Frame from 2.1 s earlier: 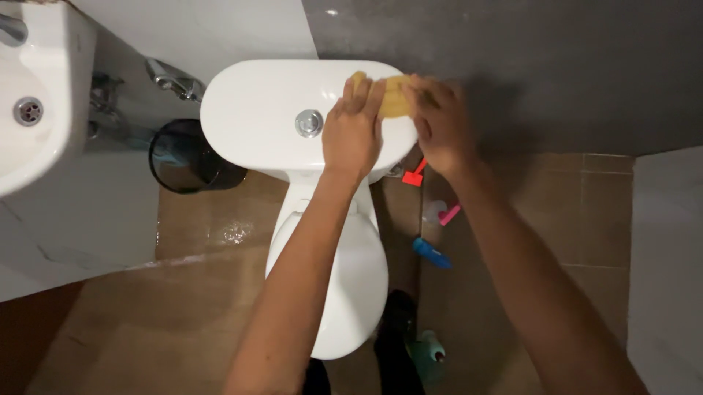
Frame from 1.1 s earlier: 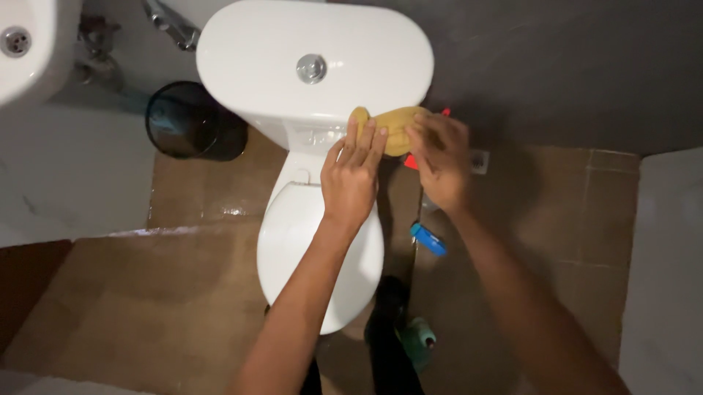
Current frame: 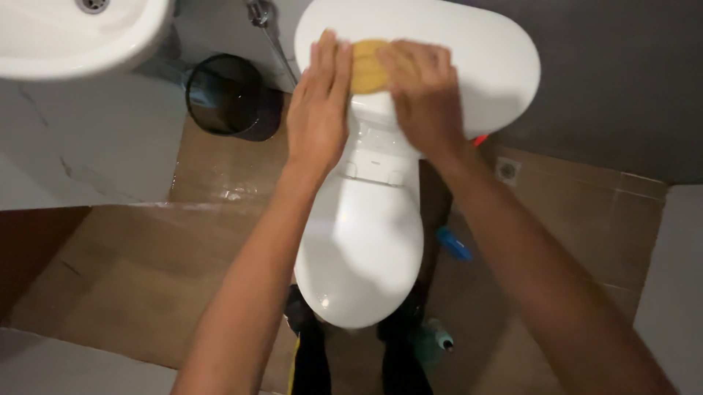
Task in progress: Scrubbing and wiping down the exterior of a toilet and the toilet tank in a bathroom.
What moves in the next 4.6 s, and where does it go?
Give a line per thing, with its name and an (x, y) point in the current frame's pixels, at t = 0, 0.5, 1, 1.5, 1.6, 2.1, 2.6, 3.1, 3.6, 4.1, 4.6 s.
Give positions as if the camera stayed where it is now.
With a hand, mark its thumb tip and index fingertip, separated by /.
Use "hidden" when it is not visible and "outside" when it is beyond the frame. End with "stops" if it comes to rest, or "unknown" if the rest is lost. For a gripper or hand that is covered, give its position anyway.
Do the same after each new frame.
yellow sponge: (367, 66) (375, 92) (478, 85) (499, 80) (497, 81) (495, 68) (513, 30) (496, 89) (501, 73) (501, 124) (424, 102)
left hand: (339, 89)/(345, 42) (357, 114)/(360, 80) (450, 107)/(472, 68) (467, 93)/(491, 67) (465, 91)/(489, 70) (468, 77)/(489, 57) (485, 46)/(503, 24) (466, 111)/(484, 88) (464, 87)/(498, 47) (469, 147)/(497, 112) (386, 123)/(410, 90)
right hand: (393, 78)/(384, 48) (401, 108)/(388, 85) (505, 103)/(502, 76) (520, 101)/(520, 70) (518, 98)/(517, 71) (517, 85)/(519, 55) (532, 49)/(534, 19) (521, 95)/(512, 78) (516, 91)/(512, 57) (529, 144)/(522, 119) (446, 121)/(440, 93)

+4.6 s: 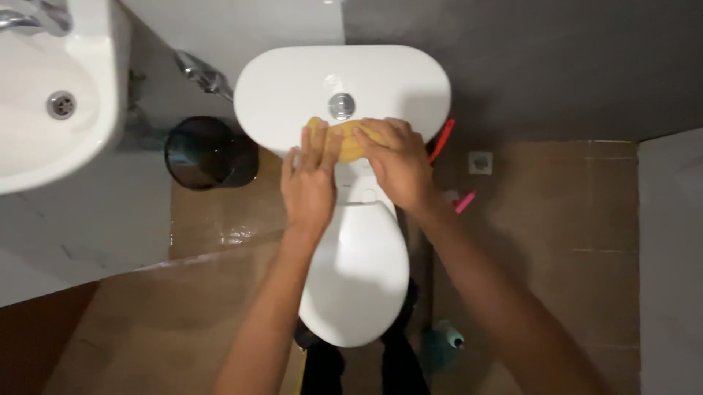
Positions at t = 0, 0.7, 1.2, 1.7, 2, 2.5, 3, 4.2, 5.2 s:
yellow sponge: (347, 139) (310, 139) (330, 153) (428, 193) (447, 218) (463, 266) (466, 317) (437, 293) (435, 289)
left hand: (323, 162)/(336, 131) (283, 160)/(295, 129) (306, 168)/(318, 144) (407, 214)/(421, 180) (444, 247)/(447, 196) (439, 270)/(464, 252) (438, 323)/(479, 304) (427, 300)/(441, 291) (434, 308)/(453, 300)
right hand: (369, 152)/(355, 131) (321, 153)/(309, 132) (347, 166)/(335, 150) (451, 212)/(445, 188) (473, 234)/(470, 213) (468, 291)/(491, 259) (480, 355)/(501, 333) (432, 308)/(444, 306) (437, 320)/(454, 312)

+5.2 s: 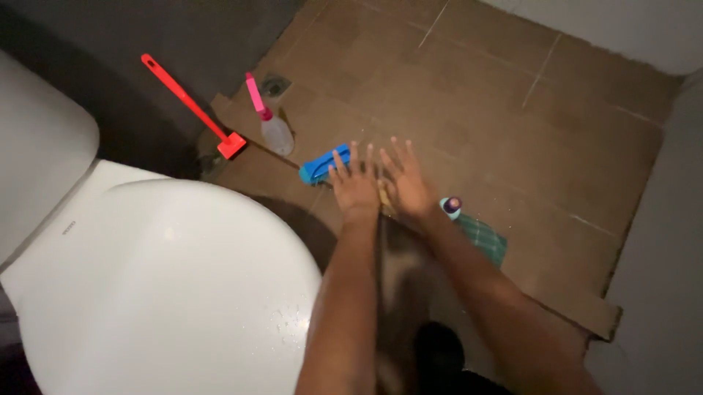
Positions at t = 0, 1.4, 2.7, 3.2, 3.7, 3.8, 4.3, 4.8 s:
green checked cloth: (481, 240) (480, 191) (487, 193) (549, 161) (303, 169) (241, 194) (116, 306) (121, 296)
left hand: (373, 179)/(369, 145) (456, 205)/(471, 174) (475, 213)/(476, 206) (528, 182)/(549, 157) (305, 195)/(313, 155) (243, 215)/(248, 177) (128, 338)/(113, 307) (104, 317)/(103, 284)
right hand: (388, 181)/(383, 149) (498, 210)/(511, 175) (494, 223)/(496, 203) (567, 206)/(577, 163) (367, 180)/(335, 145) (305, 193)/(264, 161) (164, 310)/(124, 285) (134, 289)/(127, 254)

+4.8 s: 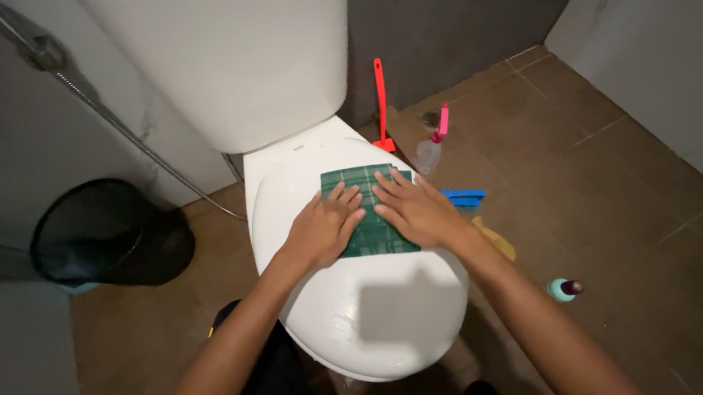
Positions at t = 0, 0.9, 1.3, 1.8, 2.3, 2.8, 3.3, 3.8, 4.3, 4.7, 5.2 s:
green checked cloth: (369, 211) (370, 224) (349, 172) (343, 158) (300, 181) (302, 210) (312, 236) (343, 253) (343, 243) (319, 201) (307, 184)
left hand: (361, 216)/(357, 197) (361, 225)/(345, 194) (342, 166)/(322, 143) (334, 150)/(311, 131) (286, 185)/(258, 173) (289, 213)/(258, 202) (300, 240)/(266, 227) (336, 260)/(301, 246) (337, 240)/(307, 222) (306, 195)/(280, 177) (294, 182)/(267, 168)
right hand: (380, 211)/(377, 189) (366, 225)/(368, 192) (347, 164)/(340, 138) (337, 148)/(328, 127) (288, 180)/(271, 161) (291, 209)/(271, 189) (303, 236)/(280, 214) (338, 253)/(315, 229) (339, 235)/(316, 213) (310, 191)/(293, 170) (297, 177)/(281, 157)

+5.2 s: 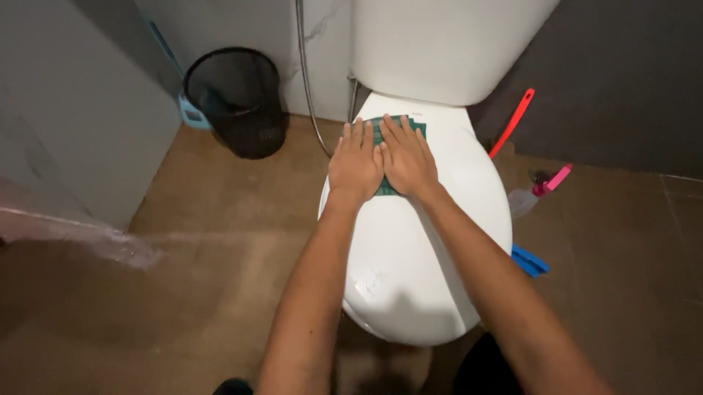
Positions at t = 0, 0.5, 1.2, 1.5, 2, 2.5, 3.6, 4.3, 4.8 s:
green checked cloth: (387, 155) (382, 201) (392, 172) (399, 158) (438, 169) (440, 212) (382, 302) (382, 225) (367, 239)
left hand: (379, 146)/(368, 122) (376, 196)/(365, 169) (391, 165)/(383, 138) (401, 147)/(393, 123) (442, 158)/(442, 135) (442, 206)/(446, 179) (380, 298)/(381, 261) (379, 220)/(379, 188) (363, 236)/(360, 204)
right hand: (384, 143)/(383, 122) (381, 194)/(382, 167) (396, 162)/(398, 138) (405, 148)/(408, 127) (447, 160)/(456, 142) (447, 208)/(461, 188) (386, 298)/(399, 266) (385, 219)/(394, 194) (368, 236)/(376, 209)

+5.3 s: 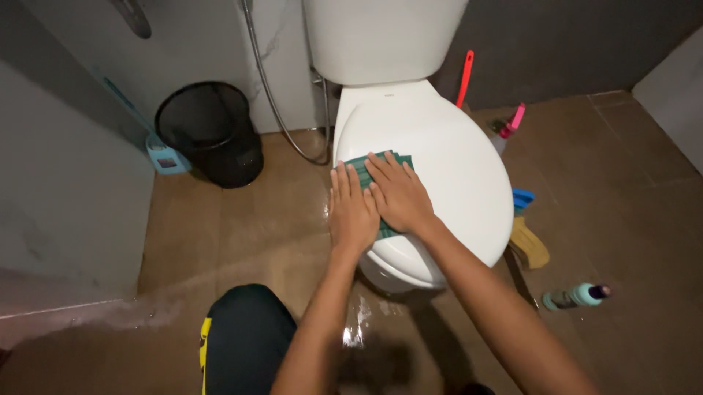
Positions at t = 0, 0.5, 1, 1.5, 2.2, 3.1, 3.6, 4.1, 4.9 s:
green checked cloth: (376, 193) (369, 143) (369, 158) (391, 211) (460, 236) (488, 197) (472, 217) (471, 175) (439, 126)
left hand: (367, 189)/(348, 166) (357, 137)/(338, 121) (361, 155)/(338, 141) (389, 217)/(365, 194) (469, 245)/(446, 215) (500, 195)/(483, 166) (470, 217)/(460, 184) (470, 166)/(462, 138) (442, 117)/(429, 95)
right hand: (373, 187)/(369, 162) (360, 133)/(353, 114) (362, 153)/(355, 131) (392, 215)/(384, 186) (473, 242)/(464, 214) (504, 194)/(502, 168) (475, 218)/(482, 195) (475, 168)/(482, 147) (445, 120)/(448, 99)

